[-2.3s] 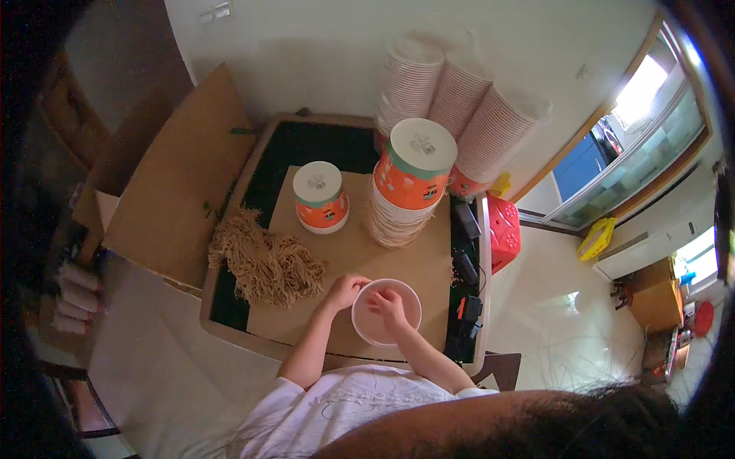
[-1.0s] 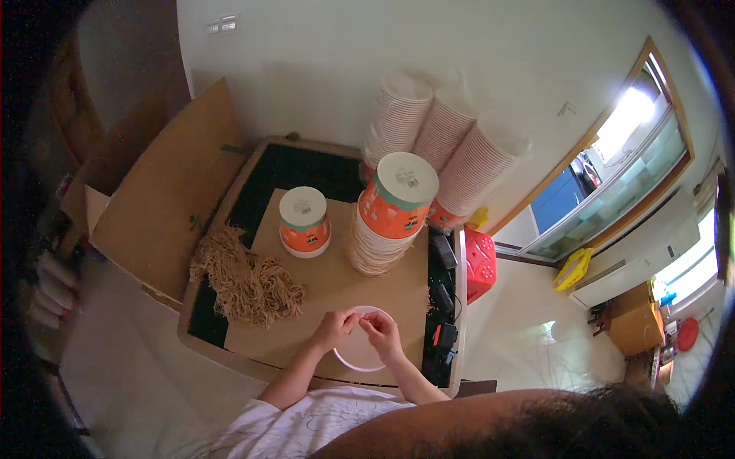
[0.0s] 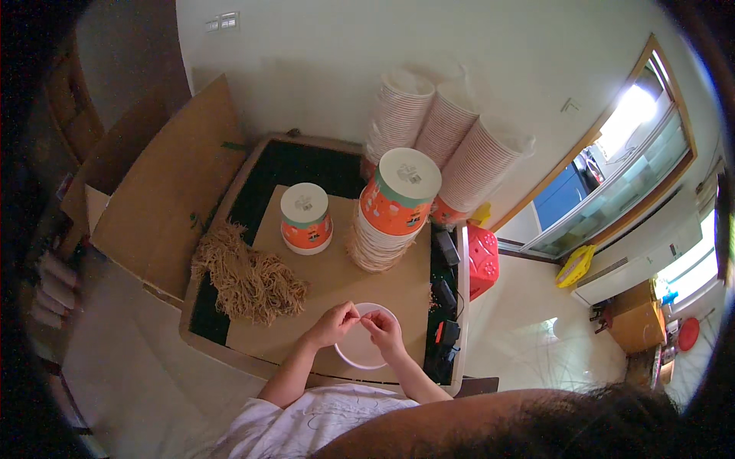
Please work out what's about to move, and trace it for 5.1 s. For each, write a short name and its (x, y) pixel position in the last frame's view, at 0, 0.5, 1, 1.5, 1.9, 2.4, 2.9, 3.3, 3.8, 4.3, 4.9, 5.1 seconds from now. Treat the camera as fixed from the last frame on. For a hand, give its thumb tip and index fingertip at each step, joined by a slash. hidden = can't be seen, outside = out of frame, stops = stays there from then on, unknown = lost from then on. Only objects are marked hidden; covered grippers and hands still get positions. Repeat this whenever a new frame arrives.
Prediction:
left hand: (356, 321)/(353, 318) (355, 323)/(352, 320) (356, 322)/(355, 320) (358, 315)/(356, 317) (352, 324)/(349, 324) (355, 324)/(354, 323) (345, 305)/(350, 301) (341, 312)/(349, 309) (341, 314)/(350, 310) (342, 314)/(347, 311) (353, 312)/(355, 312) (353, 317)/(356, 317)
right hand: (365, 320)/(366, 321) (363, 322)/(363, 323) (365, 323)/(365, 325) (362, 322)/(363, 323) (359, 326)/(359, 326) (361, 327)/(361, 329) (356, 318)/(355, 317) (351, 317)/(350, 317) (351, 318)/(349, 316) (351, 316)/(348, 316) (350, 331)/(349, 327) (325, 335)/(321, 326)

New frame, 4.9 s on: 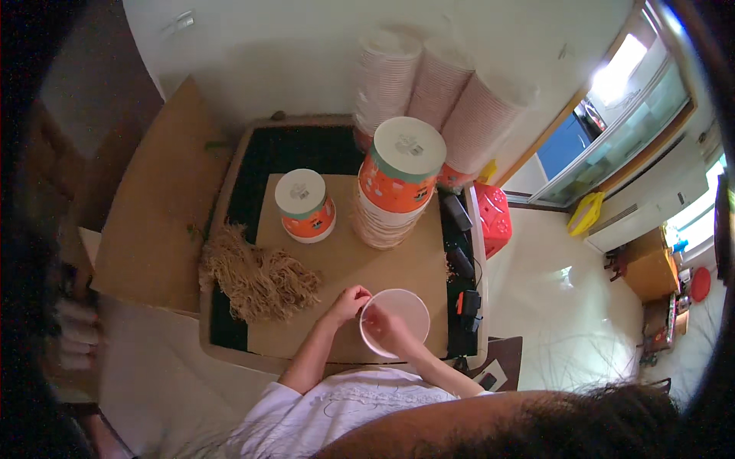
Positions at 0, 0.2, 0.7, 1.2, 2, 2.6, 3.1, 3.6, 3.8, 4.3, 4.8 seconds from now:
paper bucket with white interior: (395, 324) (400, 327) (400, 327) (400, 327) (400, 327) (403, 329) (405, 327) (398, 329) (390, 336) stops
left hand: (368, 297)/(370, 296) (369, 302)/(372, 301) (374, 297)/(378, 297) (367, 299)/(368, 299) (370, 297)/(371, 299) (372, 296)/(374, 297) (372, 299)/(372, 299) (376, 286)/(379, 286) (379, 288)/(380, 289) (384, 298)/(385, 298) (380, 301)/(374, 305)
right hand: (368, 319)/(367, 315) (343, 327)/(338, 319) (360, 389)/(343, 374) (396, 424)/(363, 421) (459, 400)/(437, 408) (387, 324)/(385, 325) (362, 331)/(360, 326) (382, 292)/(383, 291) (381, 296)/(382, 296) (388, 286)/(385, 288) (393, 299)/(391, 300)

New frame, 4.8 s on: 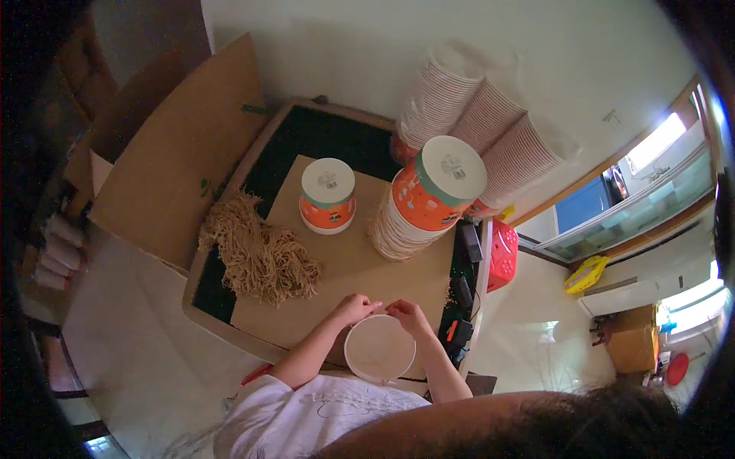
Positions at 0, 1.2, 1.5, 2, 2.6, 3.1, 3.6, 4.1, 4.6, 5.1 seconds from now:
right hand: (389, 310)/(387, 309) (382, 304)/(381, 305) (381, 302)/(380, 302) (377, 300)/(380, 302) (381, 299)/(384, 300) (382, 303)/(382, 302) (383, 307)/(384, 306) (382, 308)/(383, 307) (377, 310)/(379, 308) (376, 311)/(381, 311)

